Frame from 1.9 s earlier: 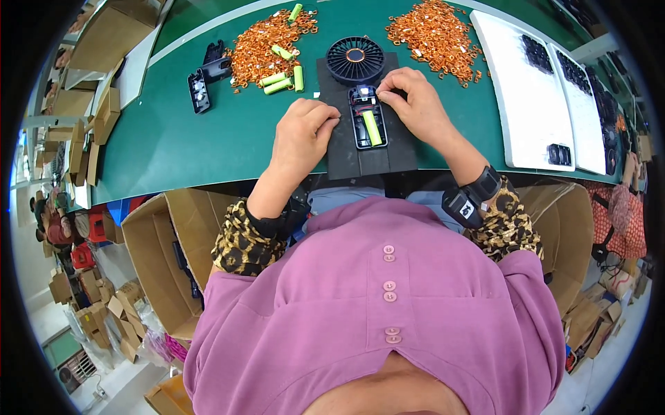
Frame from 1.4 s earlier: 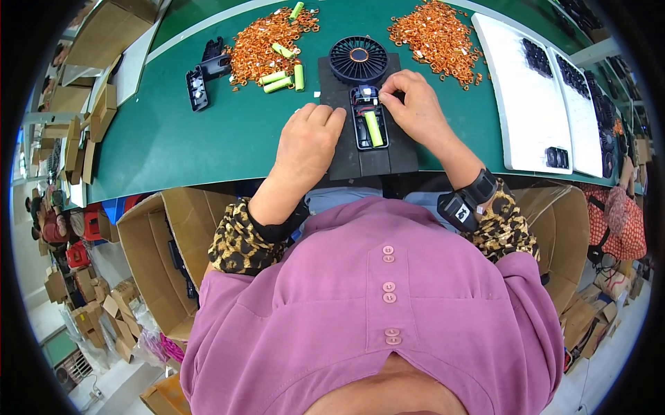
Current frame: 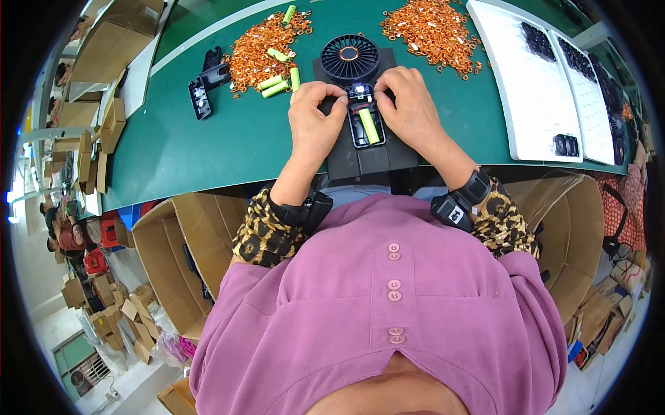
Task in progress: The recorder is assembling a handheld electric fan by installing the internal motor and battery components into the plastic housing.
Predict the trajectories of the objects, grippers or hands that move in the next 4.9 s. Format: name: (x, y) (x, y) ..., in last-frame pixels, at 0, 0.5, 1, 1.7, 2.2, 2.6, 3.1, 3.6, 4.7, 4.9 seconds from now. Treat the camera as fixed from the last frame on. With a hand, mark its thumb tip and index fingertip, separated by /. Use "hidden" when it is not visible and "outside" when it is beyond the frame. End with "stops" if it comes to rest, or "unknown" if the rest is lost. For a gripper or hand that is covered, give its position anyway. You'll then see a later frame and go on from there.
green cylindrical battery: (369, 126) (369, 126) (369, 126) (365, 120) (362, 122) (363, 121) (363, 127) (382, 113) (383, 101) (383, 101)
left hand: (343, 101)/(340, 96) (344, 102)/(342, 98) (343, 113)/(343, 100) (349, 109)/(344, 98) (349, 109)/(344, 98) (347, 110)/(345, 95) (367, 147)/(369, 129) (377, 122)/(375, 109) (357, 129)/(361, 122) (355, 129)/(361, 121)
right hand: (381, 93)/(383, 91) (381, 94)/(383, 90) (387, 105)/(377, 94) (373, 141)/(368, 110) (370, 142)/(369, 117) (368, 139)/(366, 107) (391, 119)/(379, 91) (372, 120)/(368, 97) (386, 106)/(385, 92) (388, 107)/(387, 93)

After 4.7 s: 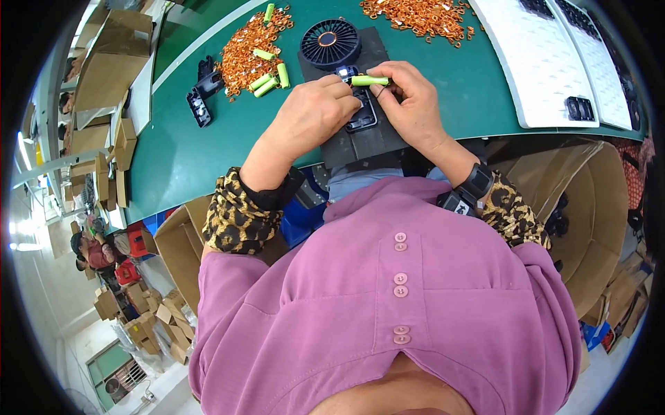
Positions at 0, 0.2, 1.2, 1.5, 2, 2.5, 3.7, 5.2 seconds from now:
green cylindrical battery: (370, 81) (370, 80) (372, 78) (361, 84) (356, 96) stops
left hand: (349, 113)/(352, 105) (349, 114)/(352, 105) (323, 145)/(327, 141) (302, 161)/(322, 159) (331, 115)/(347, 99) (340, 108)/(348, 91) (278, 52)/(275, 51) (357, 121)/(358, 112)
right hand: (375, 86)/(371, 71) (378, 86)/(374, 72) (387, 84)/(376, 69) (381, 96)/(367, 80) (369, 115)/(362, 101) (369, 118)/(360, 103) (422, 40)/(418, 24) (401, 171)/(387, 146)

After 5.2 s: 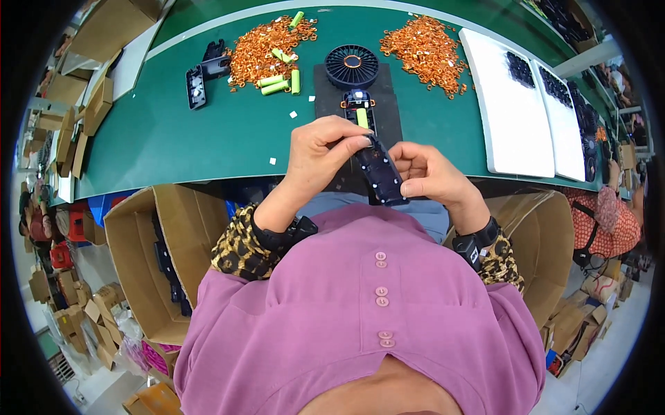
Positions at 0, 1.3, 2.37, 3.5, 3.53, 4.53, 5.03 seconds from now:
dark blue handheld fan: (355, 88) (355, 88) (362, 92) outside outside stops
dark blue handle cover: (380, 170) (354, 119) (368, 130) outside outside hidden hidden
dark blue open handle housing: (195, 88) (195, 88) (195, 88) (221, 94) (229, 93) (342, 87) (352, 93)
left hand: (362, 141)/(366, 134) (334, 137)/(342, 127) (374, 165)/(383, 107) (210, 80)/(214, 69) (212, 78)/(221, 65) (314, 61)/(338, 46) (325, 64)/(349, 50)
right hand: (397, 192)/(383, 169) (355, 118)/(368, 102) (347, 53)/(363, 37) outside outside (349, 105)/(349, 96) (370, 104)/(371, 99)

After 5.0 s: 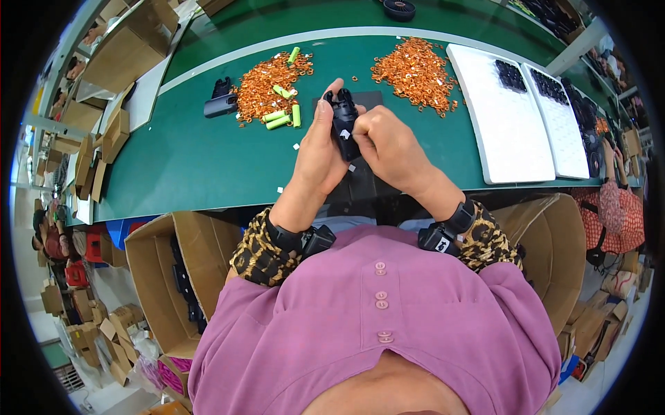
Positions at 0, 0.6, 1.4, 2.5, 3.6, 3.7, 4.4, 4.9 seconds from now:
dark blue open handle housing: (345, 124) (356, 128) (365, 132) (356, 122) (354, 112) (348, 114) (326, 125) (328, 138)
round fan head with wired circuit board: hidden hidden hidden hidden hidden hidden (520, 248) (397, 104)
left hand: (319, 100)/(341, 84) (332, 102)/(354, 86) (341, 105)/(362, 88) (324, 95)/(349, 82) (333, 81)/(348, 81) (327, 82)/(343, 82) (321, 100)/(322, 95) (323, 116)/(313, 93)
right hand: (362, 134)/(361, 129) (360, 149)/(361, 141) (373, 148)/(376, 145) (388, 166)/(388, 164) (403, 239)/(415, 235) (407, 249)/(419, 245) (531, 245)/(541, 241) (417, 94)/(408, 70)

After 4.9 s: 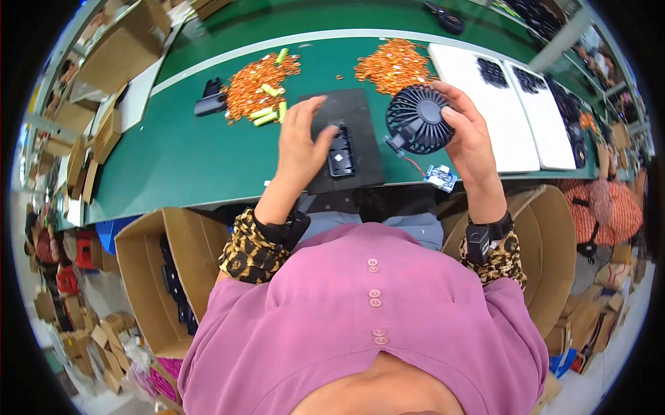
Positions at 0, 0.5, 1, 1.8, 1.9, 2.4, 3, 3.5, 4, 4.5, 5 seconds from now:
round fan head with wired circuit board: (420, 120) (288, 122) (269, 147) (261, 156) (260, 161) (273, 159) (286, 161) (287, 157) (292, 163) (292, 163) (286, 171)
green cylindrical battery: (282, 56) (282, 56) (282, 56) (298, 44) (306, 30) (335, 128) (320, 158) (323, 160) (323, 164) (320, 167) (317, 176)
left hand: (334, 129)/(324, 102) (309, 173)/(317, 154) (263, 173)/(264, 161) (252, 136)/(250, 114) (254, 138)/(252, 116) (276, 129)/(258, 103) (277, 129)/(272, 105) (280, 125)/(281, 112) (281, 129)/(279, 116) (283, 129)/(281, 118) (275, 136)/(277, 124)
right hand: (444, 110)/(433, 84) (304, 99)/(292, 94) (270, 127)/(274, 142) (301, 26)/(302, 29) (308, 14)/(307, 17) (315, 98)/(306, 96) (290, 111)/(289, 125) (297, 110)/(294, 126) (299, 114)/(297, 127) (296, 115)/(295, 129) (289, 123)/(289, 139)

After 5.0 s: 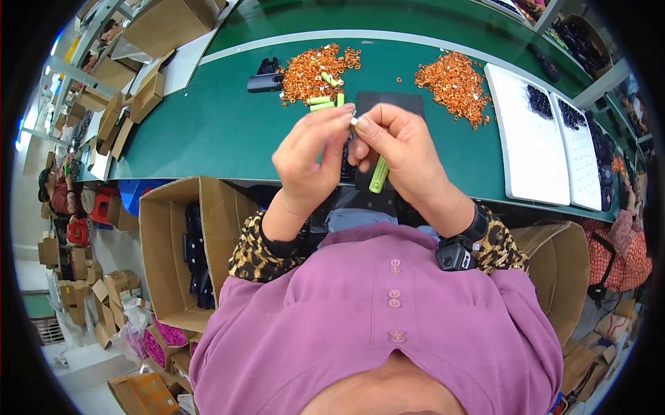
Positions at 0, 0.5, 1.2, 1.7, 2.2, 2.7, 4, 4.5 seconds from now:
dark blue open handle housing: (389, 149) (389, 149) (391, 152) (389, 143) (395, 165) (401, 175) (392, 146) (394, 145)
round fan head with wired circuit board: (348, 164) (379, 176) (438, 161) (433, 133) (427, 112) (436, 124) (392, 97) (392, 97)
green cylindrical battery: (379, 174) (327, 223) (430, 203) (407, 198) (379, 201) (385, 198) (401, 198) (401, 198)
left hand: (343, 128)/(349, 116) (319, 185)/(335, 193) (387, 144)/(379, 123) (390, 111)/(400, 111) (392, 130)/(411, 145) (417, 158)/(422, 152) (380, 141)/(389, 126) (394, 166)/(388, 123)
right hand: (362, 118)/(357, 133) (410, 132)/(362, 159) (449, 157)/(443, 127) (451, 119)/(436, 92) (441, 101)/(434, 79) (447, 110)/(441, 85) (389, 175)/(406, 166) (403, 144)/(402, 141)

